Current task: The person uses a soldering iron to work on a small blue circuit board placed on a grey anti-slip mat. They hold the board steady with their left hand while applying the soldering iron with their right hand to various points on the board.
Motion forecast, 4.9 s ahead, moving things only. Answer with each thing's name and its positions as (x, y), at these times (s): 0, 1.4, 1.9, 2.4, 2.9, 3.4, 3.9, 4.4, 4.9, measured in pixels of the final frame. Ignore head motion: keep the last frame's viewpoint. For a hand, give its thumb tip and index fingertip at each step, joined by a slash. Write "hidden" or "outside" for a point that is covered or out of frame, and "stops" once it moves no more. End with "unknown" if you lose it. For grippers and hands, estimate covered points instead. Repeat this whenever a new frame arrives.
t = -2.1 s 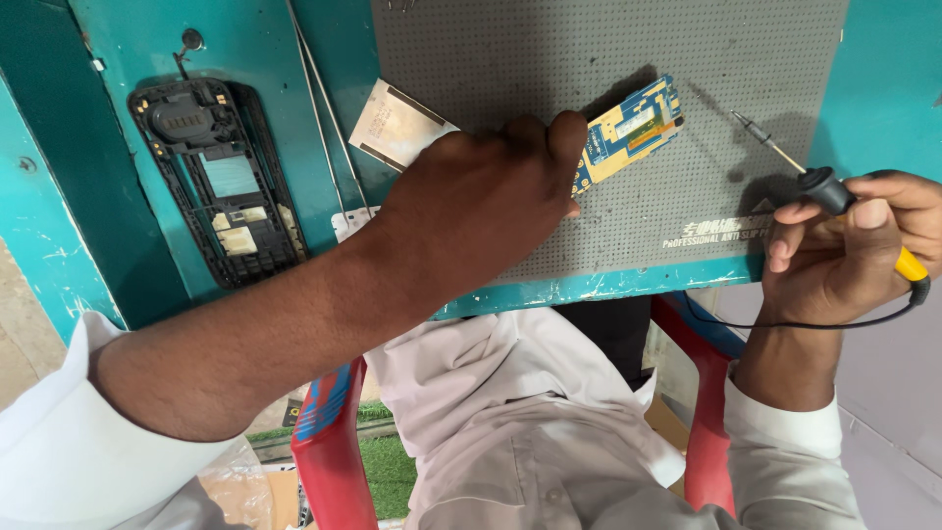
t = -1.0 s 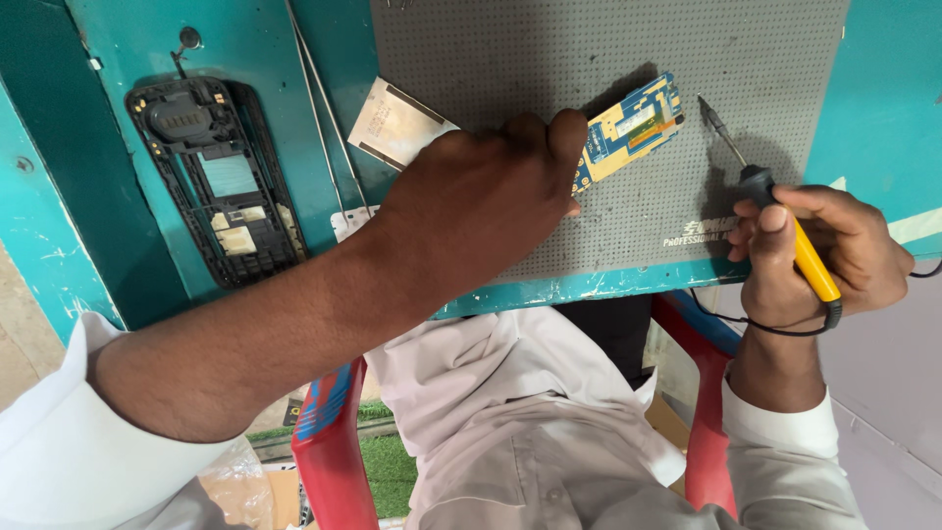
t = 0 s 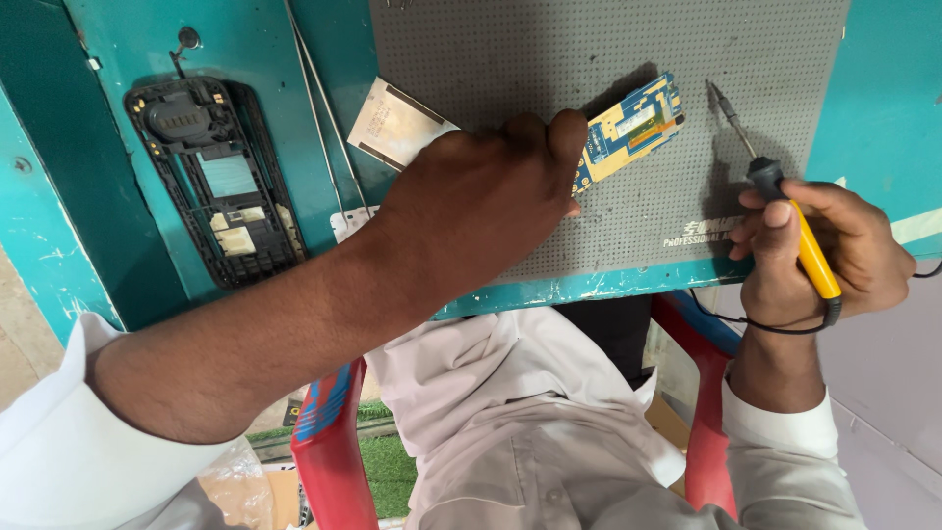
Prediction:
yellow-handled soldering iron: (770, 184) (685, 234) (684, 232) stops
right hand: (777, 197)/(789, 192) (690, 251)/(712, 233) (690, 247)/(713, 227) stops

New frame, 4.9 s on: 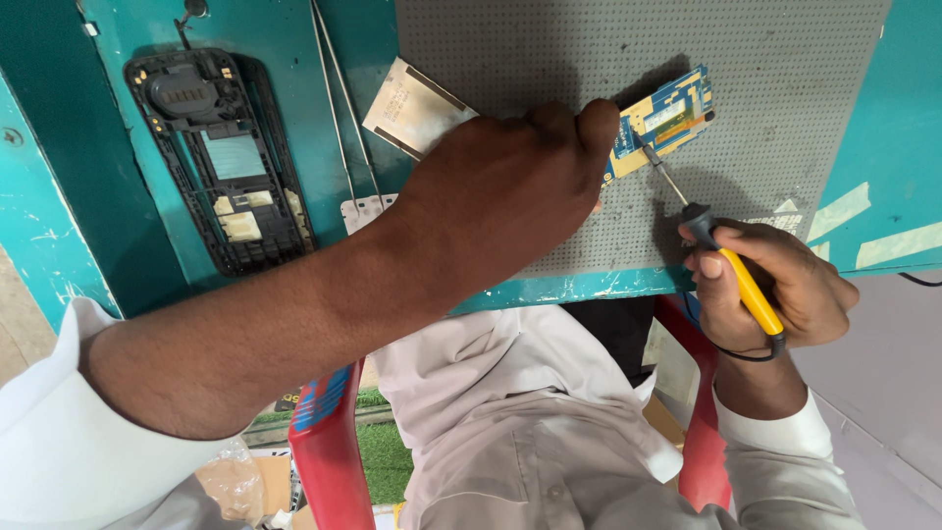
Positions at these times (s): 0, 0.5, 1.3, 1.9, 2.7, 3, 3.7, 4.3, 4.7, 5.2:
yellow-handled soldering iron: (702, 227) (698, 230) (695, 230) (698, 231) (699, 232) (695, 231) (698, 244) (695, 308) (693, 309) (696, 327)
left hand: (585, 196)/(566, 131) (586, 201)/(569, 130) (587, 202)/(569, 130) (588, 203)/(571, 129) (586, 195)/(569, 130) (579, 165)/(591, 110) (584, 204)/(585, 112) (576, 230)/(564, 170) (573, 213)/(556, 163) (556, 207)/(555, 176)
right hand: (709, 246)/(731, 227) (701, 248)/(726, 230) (698, 246)/(723, 232) (700, 248)/(725, 230) (703, 251)/(727, 233) (698, 245)/(723, 234) (695, 262)/(723, 249) (692, 320)/(725, 318) (681, 325)/(712, 320) (683, 357)/(706, 336)

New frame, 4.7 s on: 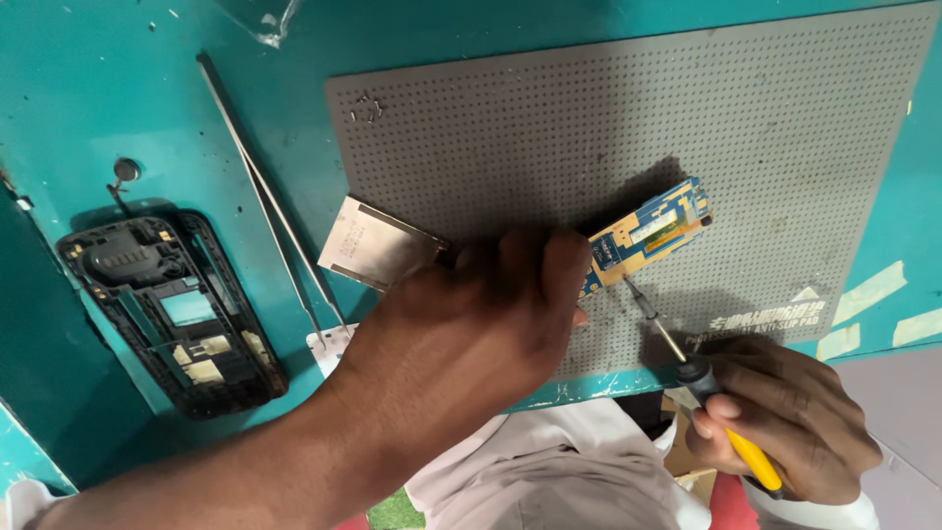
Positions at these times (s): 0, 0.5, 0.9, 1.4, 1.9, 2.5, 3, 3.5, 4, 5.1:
yellow-handled soldering iron: (702, 381) (706, 407) (769, 398) (735, 358) (814, 340) (798, 339) (796, 336) (797, 335) (798, 336) (807, 340)
left hand: (556, 309)/(531, 262) (538, 301)/(532, 273) (558, 283)/(514, 214) (550, 275)/(491, 214) (571, 310)/(517, 251) (557, 311)/(509, 238) stops
right hand: (690, 400)/(724, 395) (693, 441)/(717, 420) (743, 394)/(773, 407) (705, 382)/(740, 375) (808, 364)/(848, 358) (800, 363)/(835, 355) (798, 359)/(833, 354) (800, 358)/(835, 353) (801, 358)/(835, 354) (815, 361)/(846, 353)

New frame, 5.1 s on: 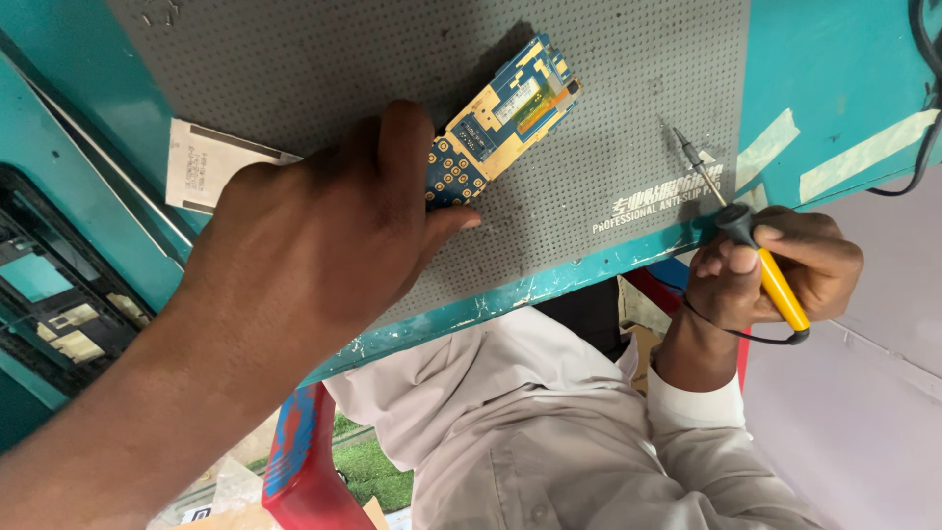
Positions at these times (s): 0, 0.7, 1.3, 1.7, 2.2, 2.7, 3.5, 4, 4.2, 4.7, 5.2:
yellow-handled soldering iron: (739, 228) (667, 260) (624, 252) (615, 248) (610, 244) stops
left hand: (458, 232)/(387, 166) (508, 222)/(470, 122) (469, 176)/(444, 149) (462, 172)/(433, 158) (456, 176)/(427, 154) (458, 175)/(429, 157) stops
right hand: (745, 246)/(780, 235) (667, 290)/(713, 264) (619, 267)/(656, 256) (610, 265)/(648, 252) (605, 262)/(646, 249) stops

